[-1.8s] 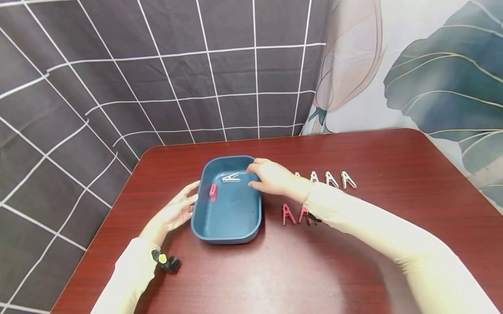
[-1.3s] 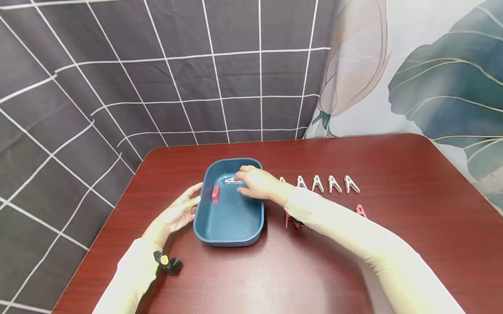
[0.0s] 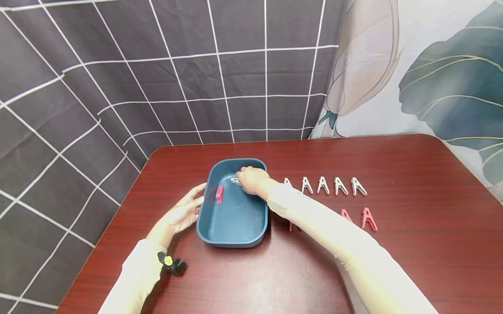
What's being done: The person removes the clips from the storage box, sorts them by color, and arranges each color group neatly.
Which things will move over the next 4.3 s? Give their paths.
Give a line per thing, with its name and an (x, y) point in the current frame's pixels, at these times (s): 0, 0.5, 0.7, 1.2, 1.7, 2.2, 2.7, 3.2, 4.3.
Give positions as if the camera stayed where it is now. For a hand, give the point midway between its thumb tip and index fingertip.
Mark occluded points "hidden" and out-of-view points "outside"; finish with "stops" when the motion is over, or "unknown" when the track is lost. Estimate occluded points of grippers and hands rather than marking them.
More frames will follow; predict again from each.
white clip: (237, 181) (235, 183) (238, 187) (233, 188) (231, 171) (238, 181) (256, 188) (287, 181) (347, 179)
right hand: (243, 182) (243, 183) (243, 184) (238, 185) (237, 173) (241, 183) (258, 193) (290, 184) (353, 178)

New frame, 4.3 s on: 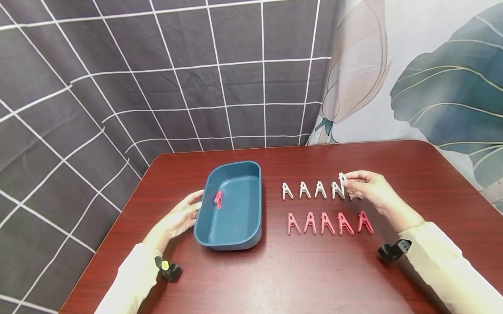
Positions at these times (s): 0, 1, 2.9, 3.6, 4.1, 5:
white clip: (343, 181) (366, 183) stops
right hand: (348, 181) (370, 182) (377, 182) (361, 168) (321, 157) (256, 163)

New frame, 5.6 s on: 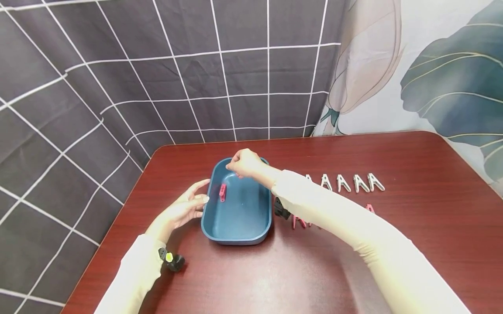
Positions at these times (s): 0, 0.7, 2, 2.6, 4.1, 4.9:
pink clip: (222, 192) (222, 192) (218, 208) (222, 205) (271, 175) (329, 182)
right hand: (231, 168) (229, 189) (219, 206) (223, 205) (274, 171) (332, 178)

